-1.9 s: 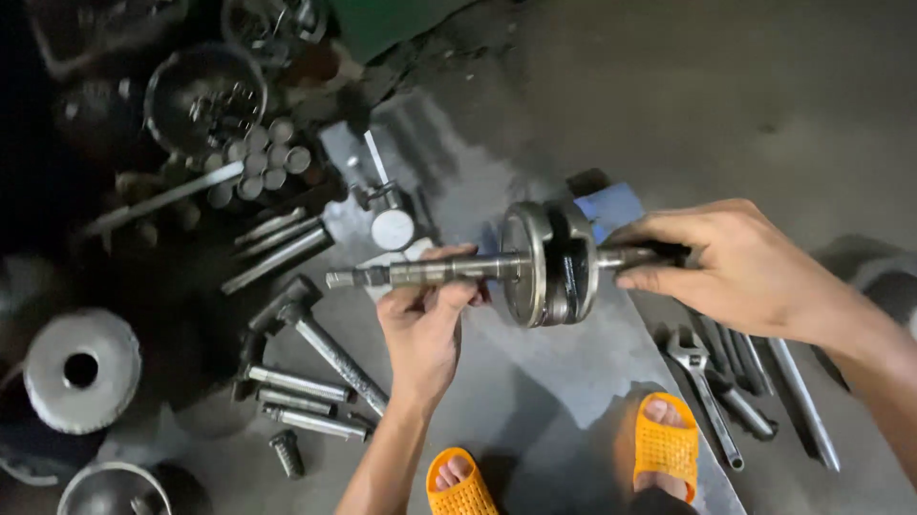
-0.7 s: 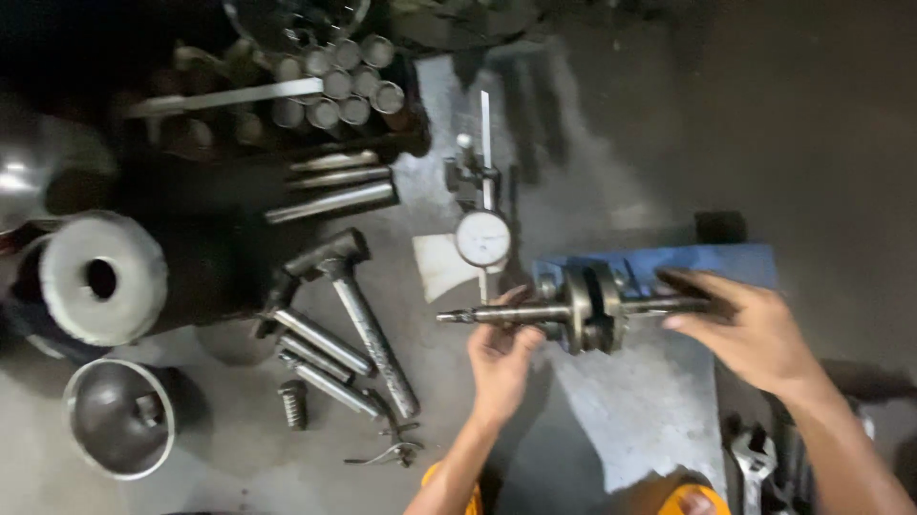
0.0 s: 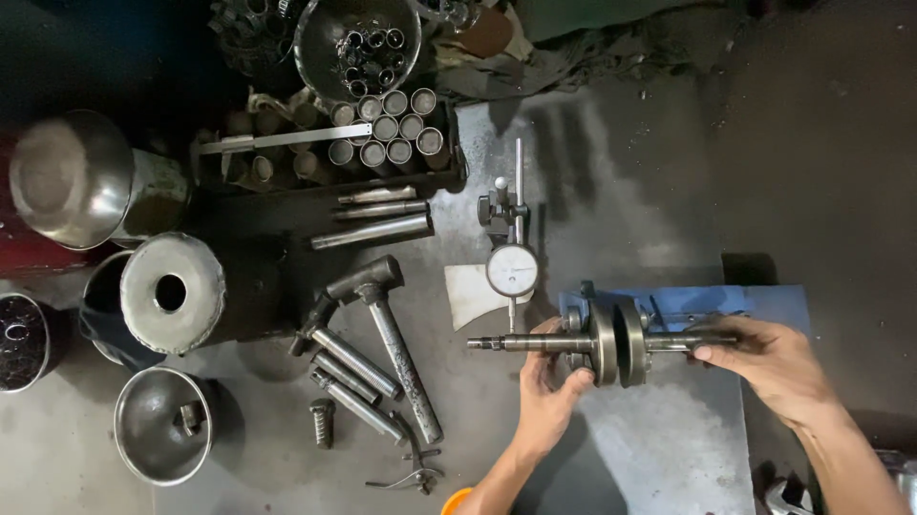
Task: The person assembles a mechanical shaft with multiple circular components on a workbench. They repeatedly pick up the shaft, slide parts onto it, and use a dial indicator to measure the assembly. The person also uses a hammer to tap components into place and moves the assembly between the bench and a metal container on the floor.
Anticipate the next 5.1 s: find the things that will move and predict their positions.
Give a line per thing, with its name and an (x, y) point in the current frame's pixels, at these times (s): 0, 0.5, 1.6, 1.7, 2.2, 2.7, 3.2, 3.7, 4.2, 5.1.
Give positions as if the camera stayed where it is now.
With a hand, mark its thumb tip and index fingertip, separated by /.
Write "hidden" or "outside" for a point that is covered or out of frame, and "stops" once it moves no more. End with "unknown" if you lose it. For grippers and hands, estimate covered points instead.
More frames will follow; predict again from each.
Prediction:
steel crankshaft with connecting rod: (616, 342) (612, 341) (882, 488) outside outside outside outside (665, 341) (620, 319) (620, 325)
left hand: (592, 375)/(570, 321) (590, 376)/(567, 322) (869, 405)/(893, 420) outside outside outside outside (574, 354)/(578, 344) (555, 330)/(555, 340) (595, 353)/(573, 308)
right hand: (704, 359)/(703, 326) (701, 353)/(701, 336) outside/(883, 433) outside outside outside outside (762, 371)/(742, 329) (683, 336)/(675, 320) (704, 328)/(697, 322)

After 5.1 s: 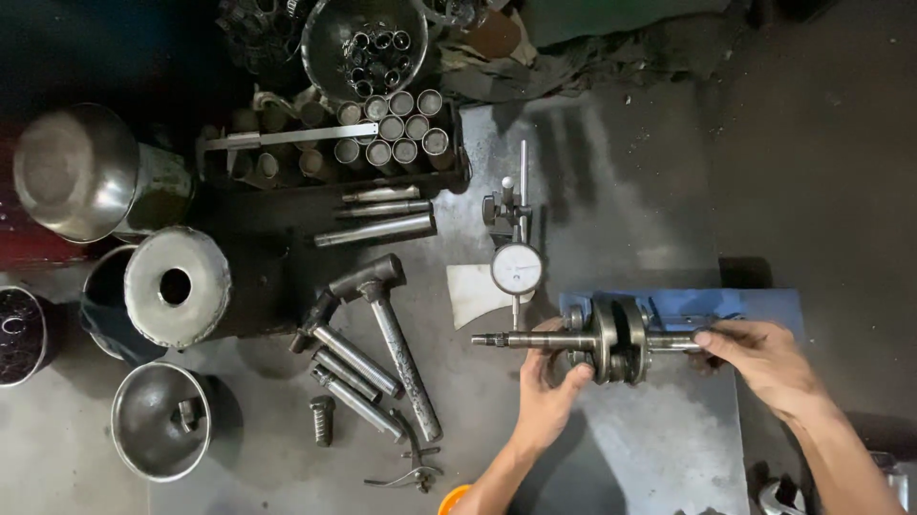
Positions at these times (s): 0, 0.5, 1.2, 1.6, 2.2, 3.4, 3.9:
steel crankshaft with connecting rod: (618, 340) (614, 339) (616, 340) (614, 339) (611, 337) (596, 327) (600, 327)
left hand: (591, 371)/(570, 323) (587, 371)/(567, 323) (590, 371)/(570, 324) (588, 373)/(571, 325) (587, 368)/(568, 324) (572, 359)/(564, 328) (574, 360)/(565, 329)
right hand: (702, 345)/(695, 338) (704, 354)/(694, 329) (698, 365)/(695, 320) (696, 357)/(696, 330) (698, 350)/(695, 324) (761, 296)/(713, 299) (756, 298)/(711, 304)

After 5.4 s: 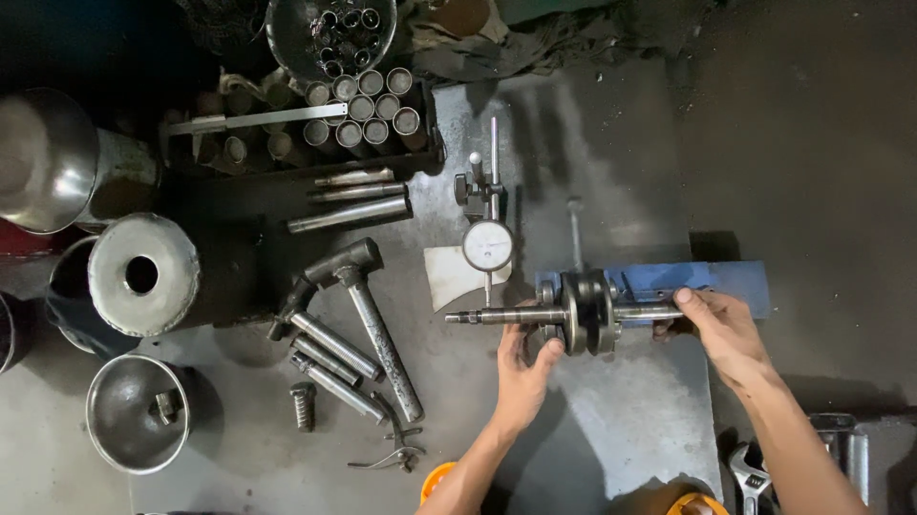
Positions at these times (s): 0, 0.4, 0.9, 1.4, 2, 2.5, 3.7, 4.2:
steel crankshaft with connecting rod: (586, 312) (589, 313) (590, 312) (587, 311) (594, 318) (608, 327) (607, 327) (603, 321)
left hand: (560, 344)/(541, 305) (560, 346)/(543, 308) (560, 344)/(542, 305) (558, 342)/(542, 303) (483, 284)/(471, 255) (487, 223)/(476, 171) (492, 226)/(477, 175) (513, 342)/(505, 312)
right hand: (680, 297)/(667, 310) (667, 330)/(663, 294) (684, 302)/(667, 293) (684, 299)/(666, 308) (672, 338)/(673, 296) (706, 319)/(699, 315) (691, 328)/(692, 316) (688, 339)/(678, 288)

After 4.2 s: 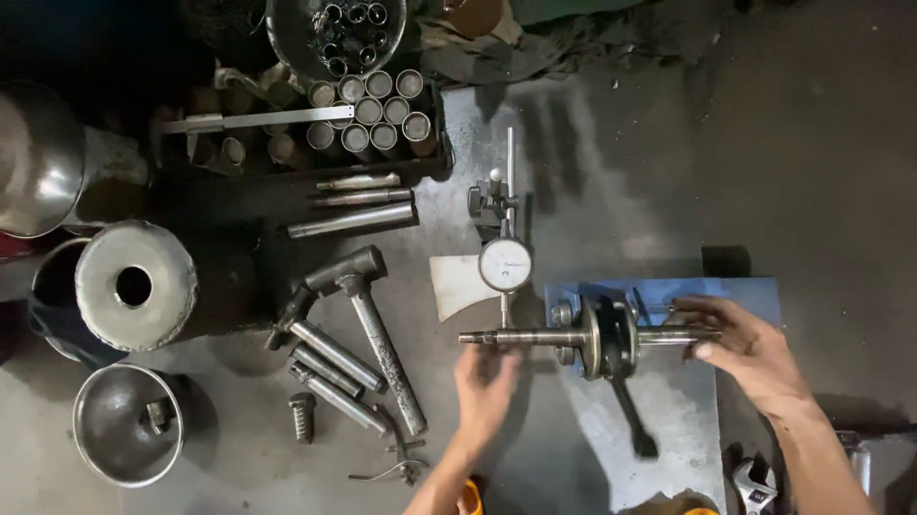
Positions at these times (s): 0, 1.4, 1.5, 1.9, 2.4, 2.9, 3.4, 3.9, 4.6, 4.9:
steel crankshaft with connecting rod: (608, 336) (281, 469) (285, 460) (298, 456) (276, 476) (286, 479) (277, 475) stops
short ribbed steel punch: (302, 418) (302, 418) (302, 418) (302, 418) (302, 418) (302, 418) (280, 383) outside outside outside
small steel hammer: (327, 349) (327, 349) (327, 349) (327, 349) (327, 349) (327, 349) (327, 349) (327, 349) (262, 285) (235, 455)
left hand: (514, 358)/(505, 327) outside outside outside/(273, 512) (269, 482)/(228, 492) (291, 477)/(226, 507) outside outside outside (220, 513)/outside
right hand: (694, 355)/(683, 300) (276, 444)/(278, 448) (273, 434)/(277, 437) (290, 481)/(277, 472) (342, 514)/(328, 503) (333, 500)/(331, 498) (276, 378)/(271, 377) (299, 414)/(319, 397) (299, 310)/(303, 289) (248, 469)/(240, 461)

